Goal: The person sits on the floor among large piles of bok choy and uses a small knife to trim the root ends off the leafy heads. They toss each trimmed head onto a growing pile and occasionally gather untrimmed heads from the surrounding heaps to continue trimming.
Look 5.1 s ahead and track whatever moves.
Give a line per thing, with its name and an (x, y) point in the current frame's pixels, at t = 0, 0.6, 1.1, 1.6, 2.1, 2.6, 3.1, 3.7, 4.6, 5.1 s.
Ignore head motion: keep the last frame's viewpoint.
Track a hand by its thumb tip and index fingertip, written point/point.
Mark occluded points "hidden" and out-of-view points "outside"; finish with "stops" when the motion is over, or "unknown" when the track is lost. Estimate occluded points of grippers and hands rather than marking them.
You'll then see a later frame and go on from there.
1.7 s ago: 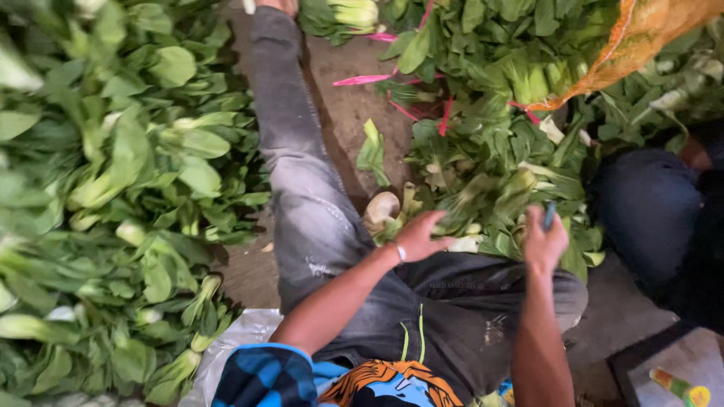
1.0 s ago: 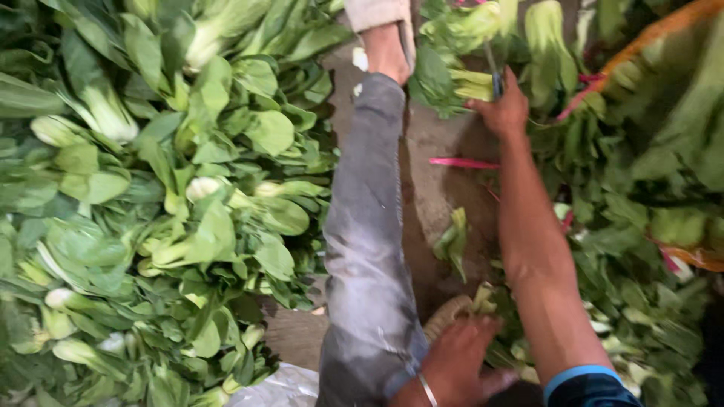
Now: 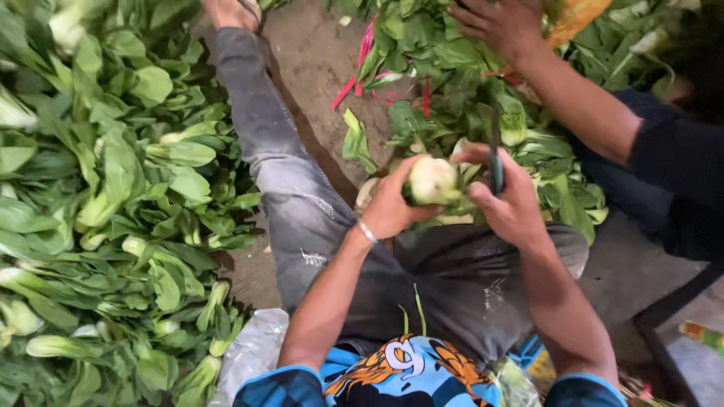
small knife with blue handle: (496, 161) (458, 227) (457, 229) (489, 195) (449, 223) (499, 181) (447, 231) (450, 242) (503, 206) (467, 188)
bok choy head: (431, 183) (439, 216) (436, 231) (416, 226) (415, 244) (424, 223) (427, 226) (424, 245) (429, 223) (424, 220)
left hand: (438, 211)/(424, 156) (444, 235)/(428, 182) (433, 242)/(424, 195) (412, 228)/(410, 185) (411, 239)/(425, 214) (423, 242)/(422, 193) (435, 239)/(422, 190) (433, 256)/(423, 215) (447, 228)/(430, 176) (436, 201)/(430, 191)
right hand: (458, 192)/(467, 151) (457, 242)/(470, 218) (459, 240)/(475, 221) (497, 196)/(470, 193) (434, 245)/(447, 205) (477, 189)/(481, 192) (449, 244)/(472, 228) (447, 256)/(480, 240) (512, 208)/(497, 225) (454, 200)/(453, 202)

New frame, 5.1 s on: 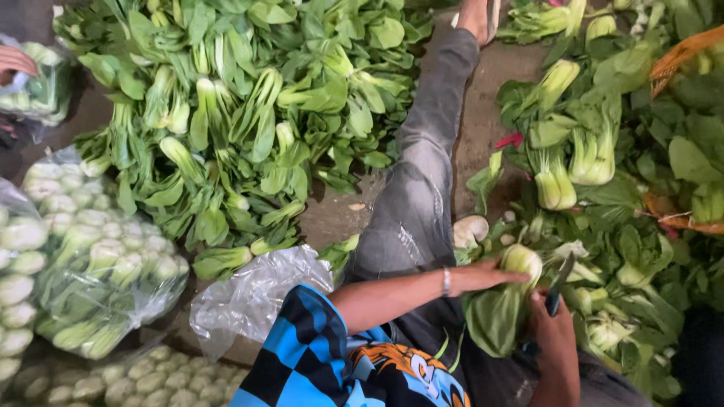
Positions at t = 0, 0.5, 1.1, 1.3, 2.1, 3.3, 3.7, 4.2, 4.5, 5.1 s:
small knife with blue handle: (555, 294) (556, 287) (562, 212) (578, 227) (566, 297) (552, 326) (555, 326) (618, 353) (574, 346) (611, 325)
bok choy head: (509, 288) (408, 53) hidden hidden hidden hidden hidden hidden hidden hidden
bok choy head: (552, 175) (552, 175) (549, 181) (557, 187) (548, 256) (548, 299) (535, 305) (528, 321) (553, 300) (550, 279)
left hand: (523, 283)/(518, 271) (373, 94)/(385, 65) (448, 200)/(447, 190) (463, 214)/(464, 197) (525, 289)/(543, 228) (511, 318)/(551, 259) (498, 321)/(541, 278) (489, 329)/(536, 299) (521, 322)/(548, 259) (530, 306)/(541, 237)
right hand: (536, 295)/(532, 296) (535, 279)/(528, 279) (530, 216)/(588, 208) (538, 223)/(605, 221) (569, 319)/(593, 311) (560, 346)/(579, 339) (564, 347)/(579, 335) (606, 335)/(612, 332) (542, 333)/(586, 320) (582, 320)/(640, 314)

